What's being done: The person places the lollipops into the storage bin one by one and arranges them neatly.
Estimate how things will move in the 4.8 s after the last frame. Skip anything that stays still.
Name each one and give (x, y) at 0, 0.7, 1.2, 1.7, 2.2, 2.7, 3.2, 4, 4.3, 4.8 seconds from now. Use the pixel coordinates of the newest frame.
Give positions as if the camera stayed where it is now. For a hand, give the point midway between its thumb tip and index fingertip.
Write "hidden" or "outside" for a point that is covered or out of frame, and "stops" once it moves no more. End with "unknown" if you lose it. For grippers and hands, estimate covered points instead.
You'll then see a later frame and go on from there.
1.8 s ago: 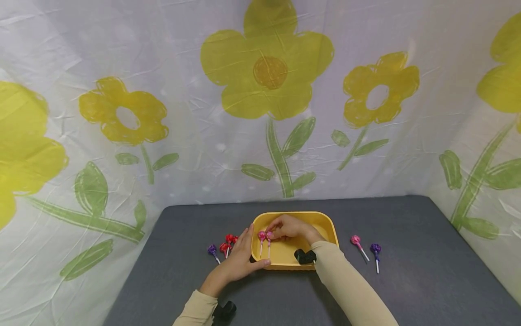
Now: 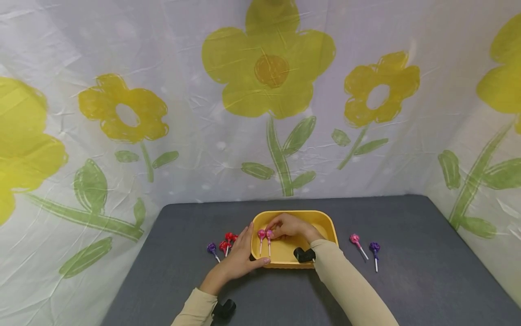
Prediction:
right hand: (263, 233) (265, 234) (266, 234) (266, 234) (265, 233) (266, 232) (273, 226) (314, 214) (332, 214) (346, 219)

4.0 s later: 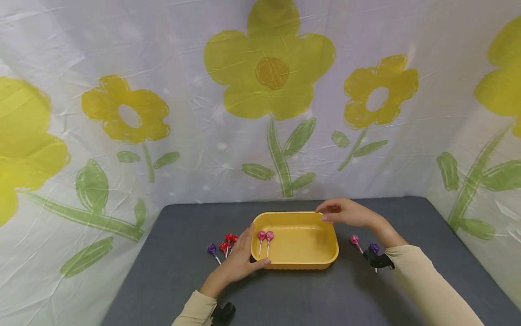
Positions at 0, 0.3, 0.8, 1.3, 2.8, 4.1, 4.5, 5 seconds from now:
pink lollipop: (357, 244) (357, 244) (357, 244) (357, 244) (357, 243) (358, 241) (356, 232) (346, 220)
right hand: (314, 215) (332, 215) (346, 220) (349, 229) (345, 236) (346, 234) (345, 225) (334, 213)

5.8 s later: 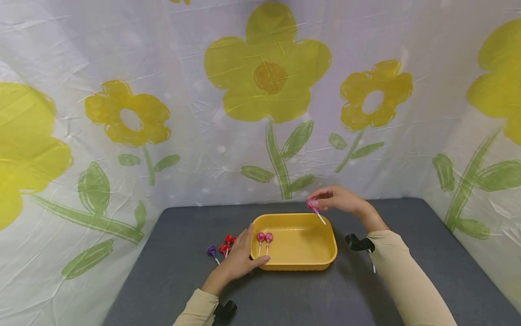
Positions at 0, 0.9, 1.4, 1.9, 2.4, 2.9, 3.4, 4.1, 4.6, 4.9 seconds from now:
pink lollipop: (314, 208) (291, 211) (286, 216) (285, 218) (284, 220) (283, 224) (282, 230) (282, 237) stops
right hand: (305, 201) (284, 203) (280, 210) (279, 212) (279, 215) (278, 219) (277, 225) (276, 231) stops

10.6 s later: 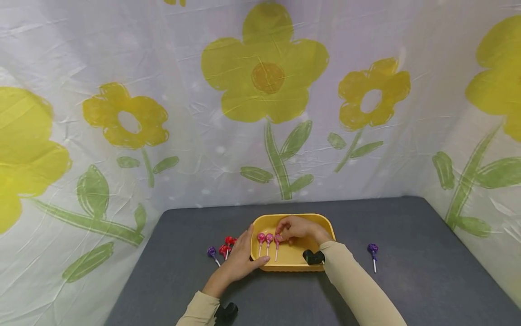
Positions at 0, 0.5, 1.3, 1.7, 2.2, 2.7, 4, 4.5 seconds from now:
right hand: (273, 237) (273, 237) (282, 232) (293, 225) (328, 220) (356, 223) (364, 246) (364, 246)

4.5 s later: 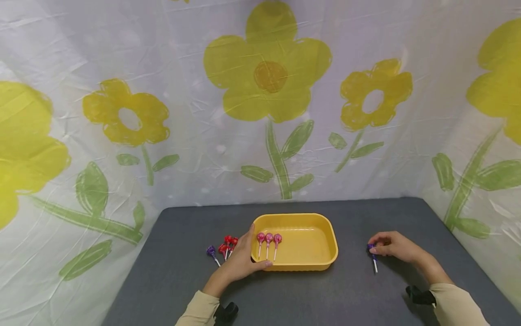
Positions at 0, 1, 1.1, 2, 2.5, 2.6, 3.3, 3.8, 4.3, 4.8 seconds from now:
purple lollipop: (373, 253) (337, 229) (331, 227) (293, 222) (288, 229) (287, 232) (289, 242) stops
right hand: (364, 246) (327, 226) (321, 223) (284, 216) (278, 223) (279, 226) (281, 238) stops

